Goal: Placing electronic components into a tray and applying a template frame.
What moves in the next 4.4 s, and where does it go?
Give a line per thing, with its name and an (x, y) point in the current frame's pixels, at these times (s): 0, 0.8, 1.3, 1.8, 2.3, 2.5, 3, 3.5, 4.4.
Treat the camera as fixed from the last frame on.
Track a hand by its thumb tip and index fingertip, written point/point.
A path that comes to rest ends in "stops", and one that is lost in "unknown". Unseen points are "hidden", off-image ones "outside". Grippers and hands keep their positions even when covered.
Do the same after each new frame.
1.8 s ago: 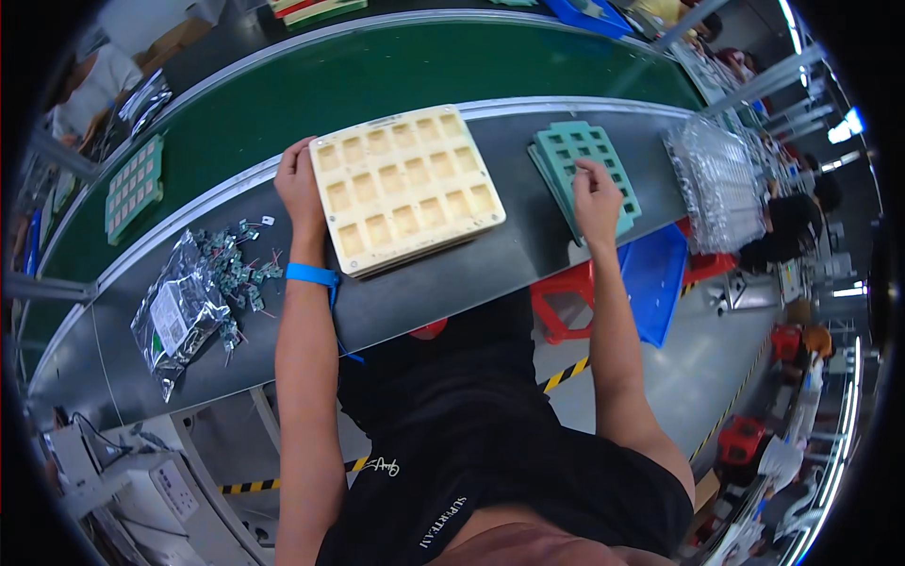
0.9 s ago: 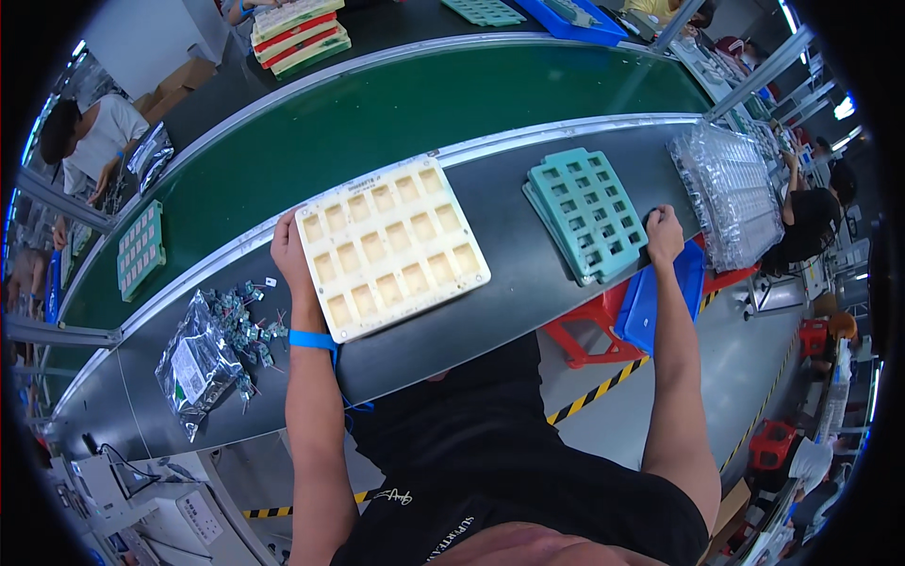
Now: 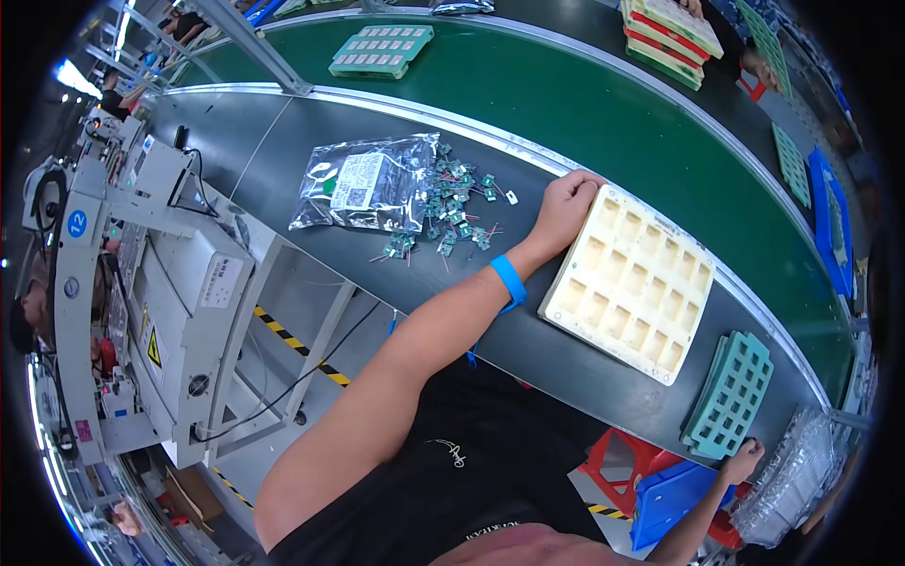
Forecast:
left hand: (593, 184)/(604, 187) (595, 182)/(605, 187) (597, 182)/(606, 187) (606, 183)/(612, 188) (569, 171)/(580, 173) (568, 170)/(580, 172) (567, 169)/(581, 173) (567, 169)/(579, 173) (582, 169)/(594, 173)
right hand: (754, 440)/(758, 440) (755, 440)/(759, 441) (756, 441)/(759, 442) (754, 448)/(760, 449) (750, 442)/(751, 442) (750, 441)/(751, 441) (750, 441)/(751, 441) (750, 441)/(751, 441) (712, 357)/(730, 362)

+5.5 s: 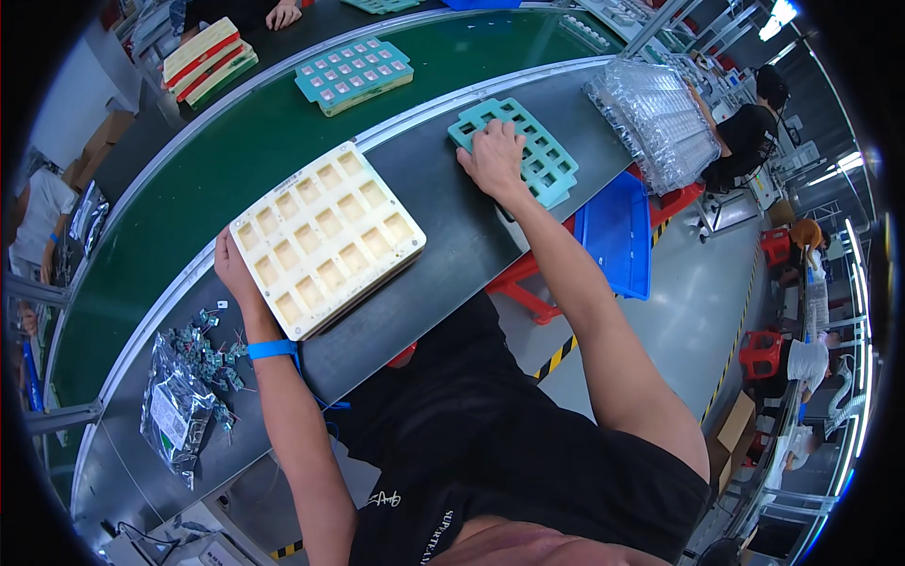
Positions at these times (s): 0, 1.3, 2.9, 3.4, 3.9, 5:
left hand: (231, 231)/(242, 218) (224, 245)/(235, 232) (226, 240)/(237, 229) (225, 239)/(238, 228) (228, 240)/(240, 228) (233, 247)/(242, 236)
right hand: (462, 153)/(479, 147) (585, 142)/(590, 146) stops

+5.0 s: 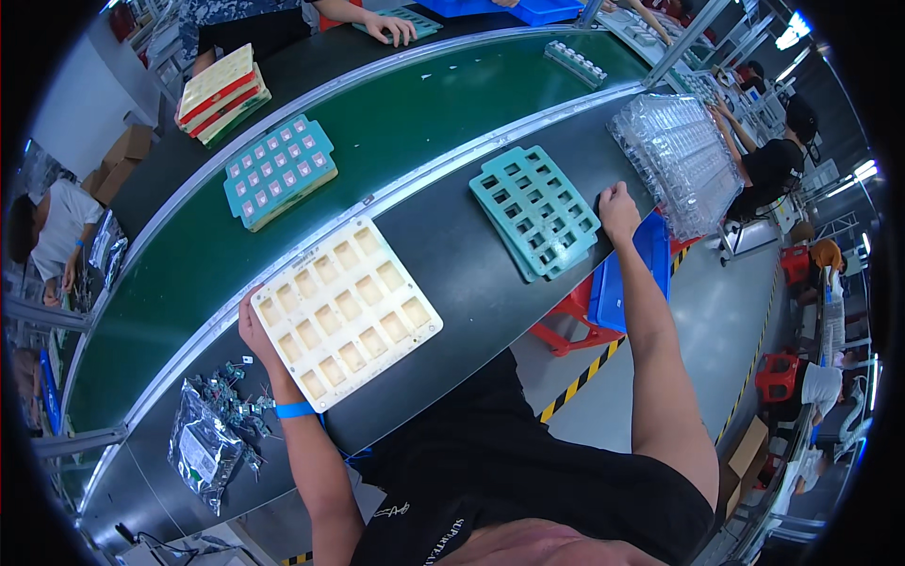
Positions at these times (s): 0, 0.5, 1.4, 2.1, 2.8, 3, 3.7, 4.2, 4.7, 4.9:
left hand: (255, 300)/(263, 289) (252, 301)/(262, 289) (252, 299)/(264, 288) (259, 293)/(268, 283) (242, 298)/(274, 273) (239, 292)/(270, 269) (248, 283)/(263, 270) stops
right hand: (608, 189)/(612, 192) (607, 190)/(611, 192) (609, 189)/(614, 192) (610, 182)/(615, 184) (457, 236)/(433, 226) (542, 172)/(536, 164) (595, 174)/(598, 175) stops

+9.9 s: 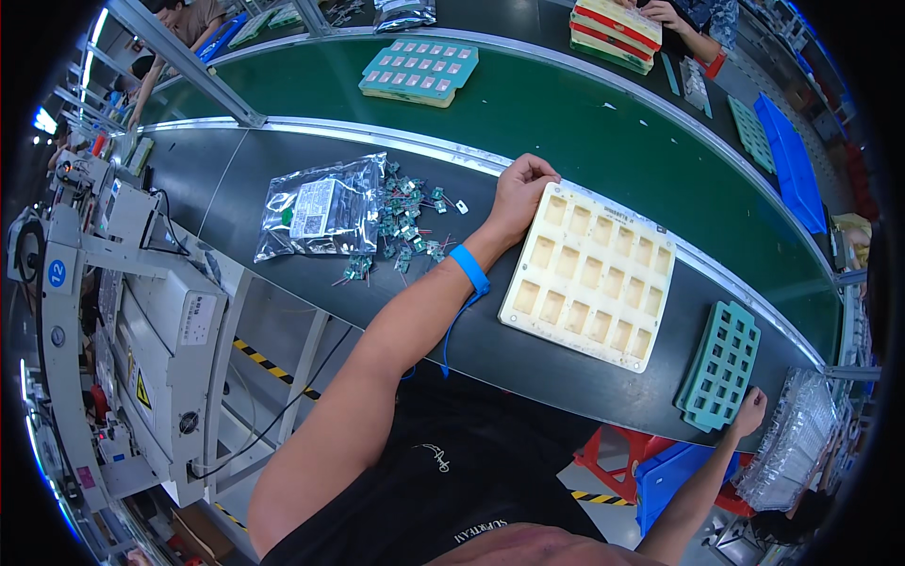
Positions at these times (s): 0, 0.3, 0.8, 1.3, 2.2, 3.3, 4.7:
left hand: (557, 179)/(552, 175) (555, 179)/(551, 174) (556, 181)/(557, 177) (559, 180)/(564, 179) (533, 174)/(526, 170) outside (437, 447)/(464, 453)

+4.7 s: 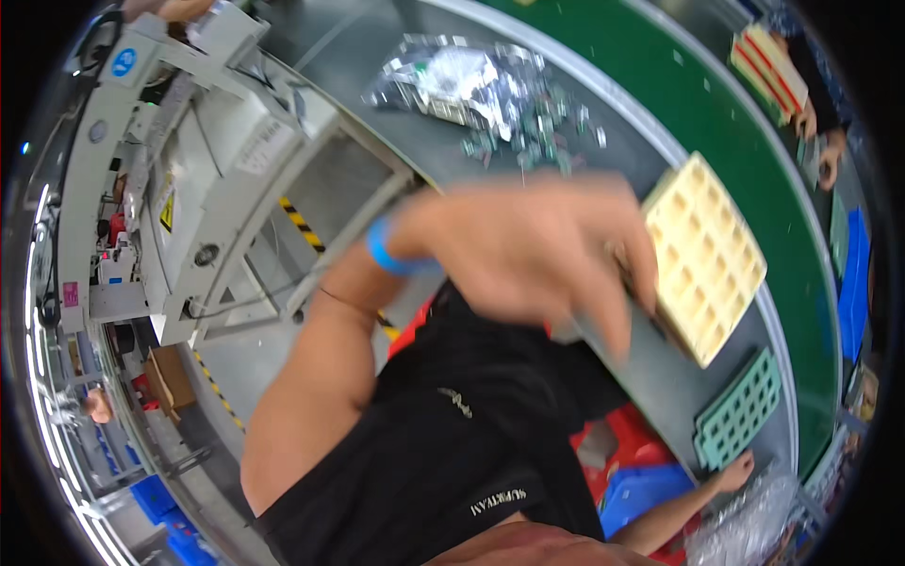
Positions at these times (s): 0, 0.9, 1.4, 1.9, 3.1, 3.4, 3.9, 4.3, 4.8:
left hand: (574, 325)/(588, 346) (530, 179)/(541, 177) (533, 204)/(544, 200) (538, 205)/(546, 201) (563, 187)/(565, 188) (567, 194)/(567, 195) (565, 200)/(561, 200) (555, 196)/(552, 199) (544, 208)/(544, 203)
right hand: (751, 463)/(750, 466) (746, 465)/(743, 467) (737, 485)/(730, 490) (742, 496)/(740, 481) (810, 215)/(807, 192) (794, 232)/(798, 221) (781, 248)/(788, 247) (774, 235)/(776, 231) (757, 254)/(753, 246)

